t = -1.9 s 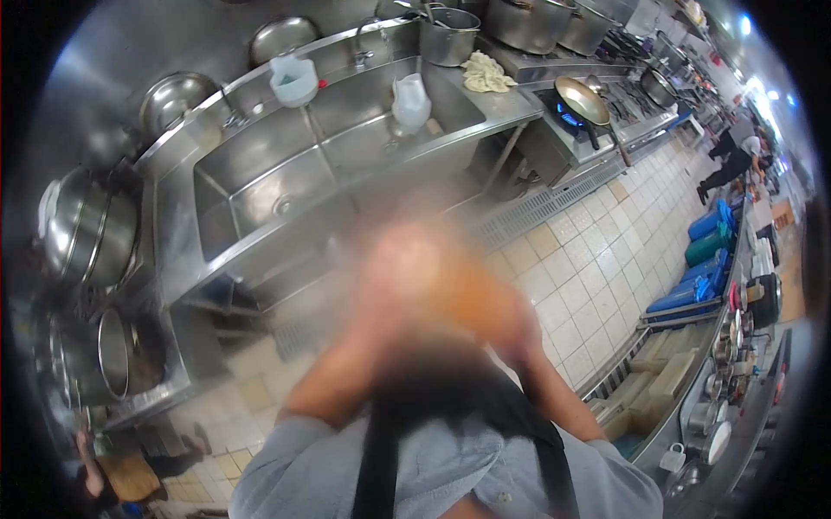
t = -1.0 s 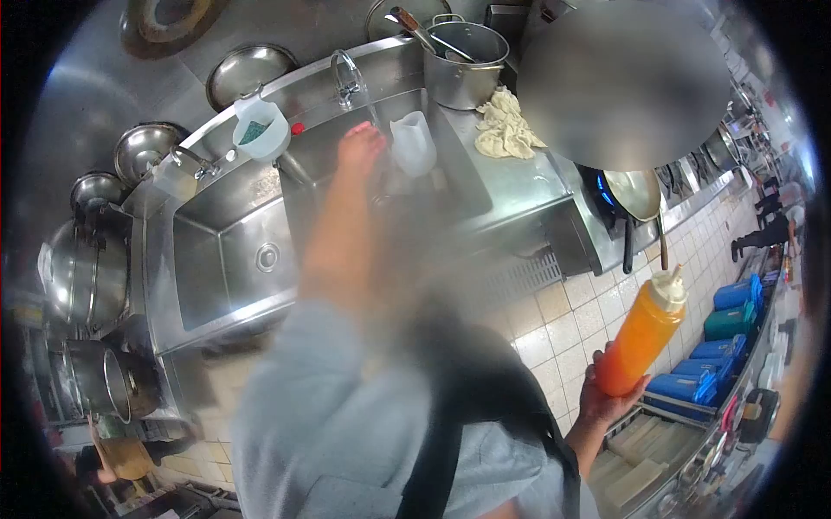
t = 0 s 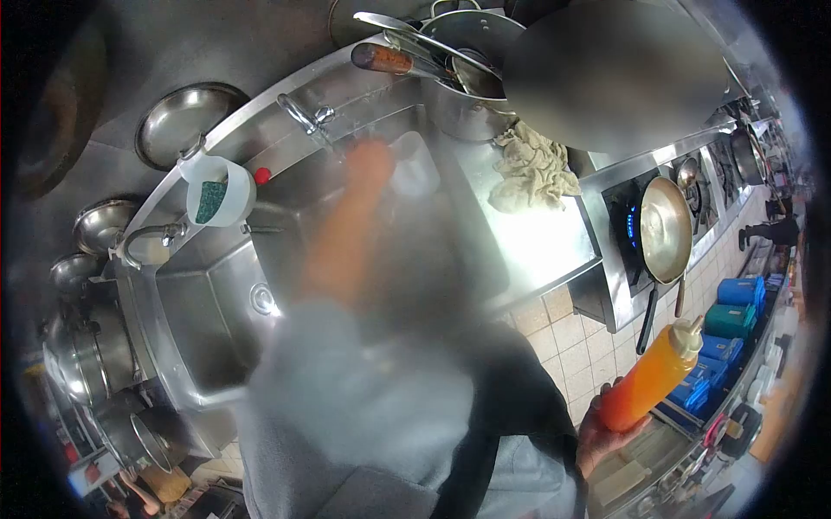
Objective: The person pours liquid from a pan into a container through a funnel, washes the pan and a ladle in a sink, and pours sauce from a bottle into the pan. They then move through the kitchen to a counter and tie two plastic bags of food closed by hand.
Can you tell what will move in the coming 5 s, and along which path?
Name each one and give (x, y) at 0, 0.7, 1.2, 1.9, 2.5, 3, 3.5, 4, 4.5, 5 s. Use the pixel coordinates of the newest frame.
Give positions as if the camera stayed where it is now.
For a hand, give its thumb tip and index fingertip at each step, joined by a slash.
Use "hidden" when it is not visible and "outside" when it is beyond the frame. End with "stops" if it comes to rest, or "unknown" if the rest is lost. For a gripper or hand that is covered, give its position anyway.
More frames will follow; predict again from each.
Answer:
orange sauce squeeze bottle: (649, 380) (642, 386) (636, 383) (620, 379) (606, 333) (586, 264) (558, 263) (565, 264) stops
white nozzle bottle cap: (687, 336) (677, 344) (669, 338) (642, 335) (613, 272) (601, 246) (585, 255) stops
left hand: (378, 138)/(372, 119) (317, 100)/(330, 106) (370, 124)/(371, 140) (561, 190)/(557, 149) (636, 316)/(655, 286) (608, 273)/(599, 219) (575, 274)/(573, 226) (572, 291)/(584, 235) (587, 276)/(600, 249) (574, 283)/(602, 237)
right hand: (650, 410)/(640, 375) (646, 417)/(636, 381) (643, 415)/(633, 380) (634, 417)/(622, 385) (626, 355)/(602, 328) (596, 289)/(627, 270) (570, 255)/(602, 250) (575, 261)/(601, 247) (581, 249)/(608, 253) (578, 256)/(604, 249)

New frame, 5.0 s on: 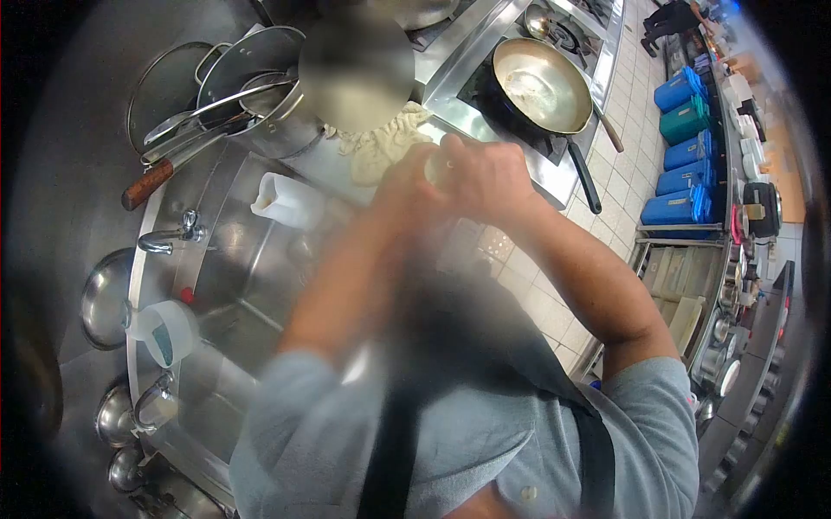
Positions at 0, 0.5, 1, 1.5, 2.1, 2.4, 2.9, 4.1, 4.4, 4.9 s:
orange sauce squeeze bottle: (435, 189) (442, 188) (442, 197) (440, 191) (441, 185) (447, 176) (456, 190) (449, 188) (415, 198) (409, 200)
white nozzle bottle cap: (440, 167) (451, 168) (451, 177) (447, 170) (447, 162) (462, 145) (473, 162) (468, 163) (418, 182) (411, 184)
left hand: (459, 201)/(449, 142) (466, 180)/(447, 156) (478, 206)/(476, 162) (464, 192)/(450, 154) (467, 189)/(464, 159) (475, 173)/(459, 160) (476, 220)/(467, 165) (475, 218)/(458, 159) (446, 206)/(407, 162) (436, 208)/(393, 165)
right hand: (429, 180)/(456, 152) (437, 175)/(466, 150) (447, 196)/(442, 155) (455, 174)/(463, 154) (439, 182)/(453, 145) (439, 148)/(482, 128) (452, 185)/(483, 140) (453, 190)/(470, 145) (455, 150)/(464, 156) (423, 124)/(419, 127)

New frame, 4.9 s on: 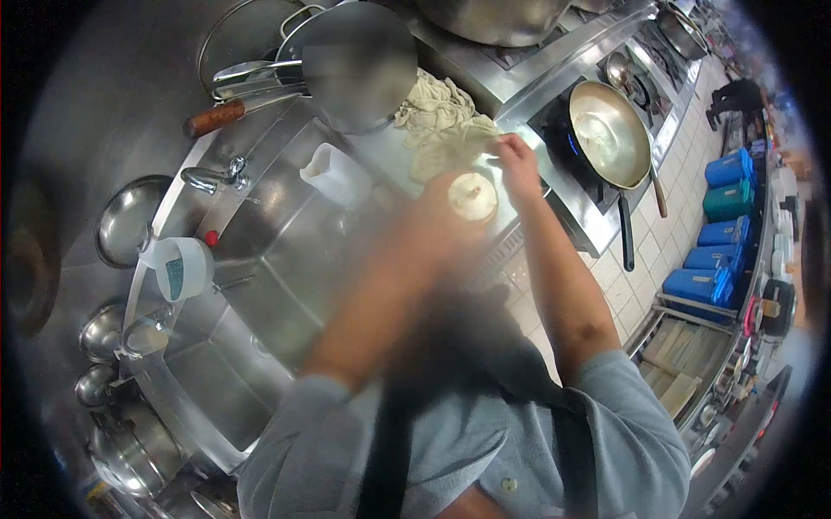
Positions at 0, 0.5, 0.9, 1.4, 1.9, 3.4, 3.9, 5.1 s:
orange sauce squeeze bottle: (465, 210) (473, 200) (471, 200) (450, 212) (461, 208) (477, 192) (456, 210) (397, 232)
white nozzle bottle cap: (471, 196) (483, 179) (480, 180) (482, 177) (483, 173) (495, 162) (472, 189) (398, 211)
off-white cloth: (452, 151) (492, 167) (530, 154) (446, 196) (469, 201) (484, 161) (458, 191) (479, 190)
left hand: (489, 226)/(458, 172) (504, 218)/(481, 159) (499, 219)/(472, 159) (487, 206)/(483, 174) (500, 206)/(484, 160) (508, 193)/(500, 166) (472, 237)/(462, 170) (428, 256)/(412, 208)
right hand: (494, 141)/(489, 142) (508, 183)/(504, 174) (570, 144)/(571, 136) (472, 182)/(458, 163) (515, 204)/(518, 204) (473, 172)/(513, 142) (488, 203)/(490, 177) (589, 242)/(597, 240)

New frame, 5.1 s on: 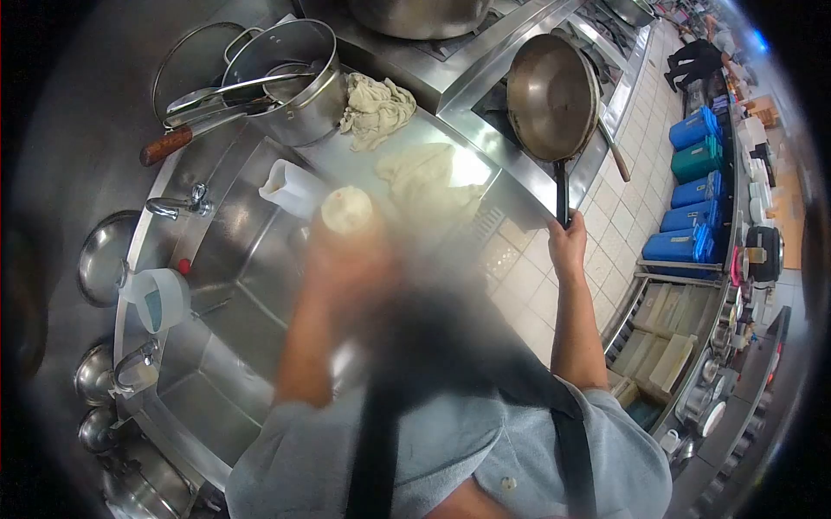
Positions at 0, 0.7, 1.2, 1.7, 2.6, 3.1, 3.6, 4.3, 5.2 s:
orange sauce squeeze bottle: (348, 231) (389, 225) (537, 243) (645, 242) (628, 174) (633, 143) (629, 124) (626, 100) (628, 120)
white nozzle bottle cap: (347, 210) (389, 202) (538, 211) (655, 218) (635, 146) (612, 118) (478, 248) hidden hidden
left hand: (382, 251)/(359, 205) (421, 242)/(389, 188) (562, 298)/(568, 192) (674, 238)/(665, 195) (642, 166)/(643, 134) (626, 112)/(601, 116) (468, 237)/(464, 241) (456, 342)/(447, 347) (467, 342)/(457, 345)
right hand: (548, 215)/(557, 211) (555, 186)/(550, 189) (587, 234)/(537, 212) (665, 248)/(637, 228) (664, 182)/(639, 172) (665, 142)/(643, 138) (654, 120)/(643, 115) (647, 98)/(652, 80) (633, 117)/(639, 79)

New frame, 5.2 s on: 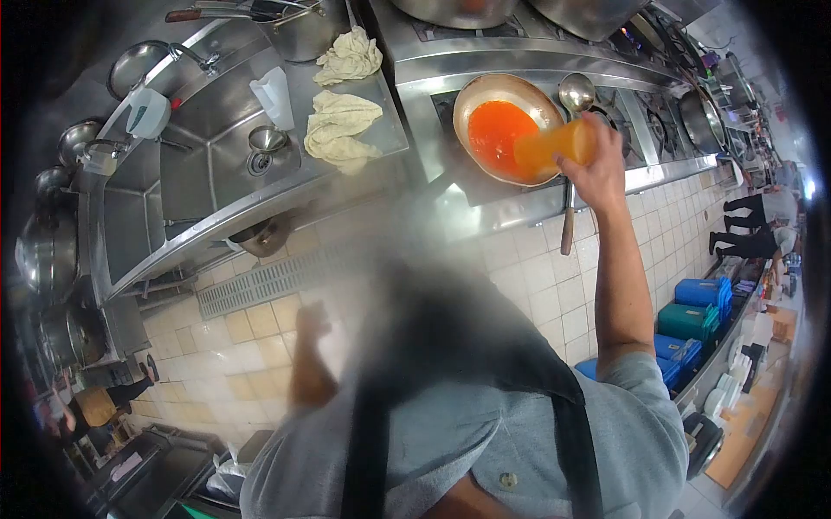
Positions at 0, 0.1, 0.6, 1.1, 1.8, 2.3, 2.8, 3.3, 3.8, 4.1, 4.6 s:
orange sauce squeeze bottle: (556, 148) (553, 151) (559, 141) (560, 137) (559, 144) (559, 158) (561, 165) (587, 153) (557, 168) (599, 151) (581, 174)
white nozzle bottle cap: hidden hidden hidden hidden hidden hidden hidden hidden hidden (311, 227) (308, 121)
left hand: (323, 302)/(317, 301) (321, 298)/(317, 298) (328, 298)/(321, 296) (329, 297)/(323, 296) (334, 301)/(327, 295) (332, 295)/(328, 294) (332, 287)/(327, 285) (332, 279)/(322, 273) (323, 251)/(310, 240) (319, 233)/(305, 220) (323, 127)/(303, 104)
right hand: (566, 148)/(594, 108) (562, 157)/(582, 115) (567, 152)/(586, 109) (568, 148)/(592, 106) (570, 156)/(595, 112) (570, 163)/(601, 122) (574, 175)/(606, 135) (588, 179)/(636, 155) (573, 181)/(621, 164) (603, 185)/(654, 182) (615, 211)/(590, 194)

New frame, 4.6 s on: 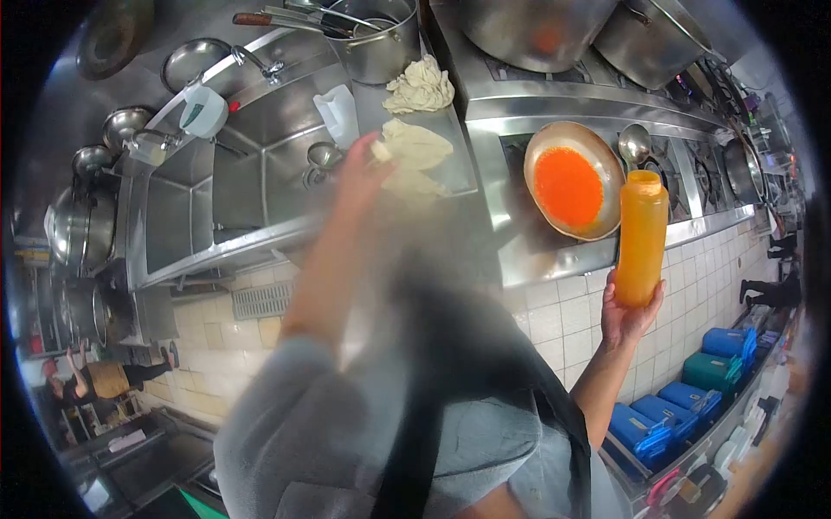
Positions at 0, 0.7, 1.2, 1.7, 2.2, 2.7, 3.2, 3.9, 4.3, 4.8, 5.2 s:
orange sauce squeeze bottle: (640, 240) (508, 179) (432, 150) (422, 90) (437, 95) (430, 92) (427, 107) stops
white nozzle bottle cap: (380, 152) (373, 102) stops
left hand: (397, 161)/(377, 133) (384, 114)/(364, 83) (415, 162)/(434, 102) (434, 116)/(433, 75) (448, 113)/(438, 74) (443, 111)/(426, 73) (412, 182)/(431, 156) (409, 187)/(420, 158) (409, 188)/(413, 152) (503, 238)/(499, 212) (508, 244)/(502, 243)
right hand: (664, 276)/(644, 256) (544, 212)/(509, 189) (482, 162)/(468, 163) (409, 139)/(443, 119) (567, 156)/(379, 64) (393, 351)/(195, 224) (376, 138)/(376, 99) (418, 183)/(420, 177) (524, 287)/(536, 281) (428, 458)/(429, 459) (470, 440)/(466, 441)

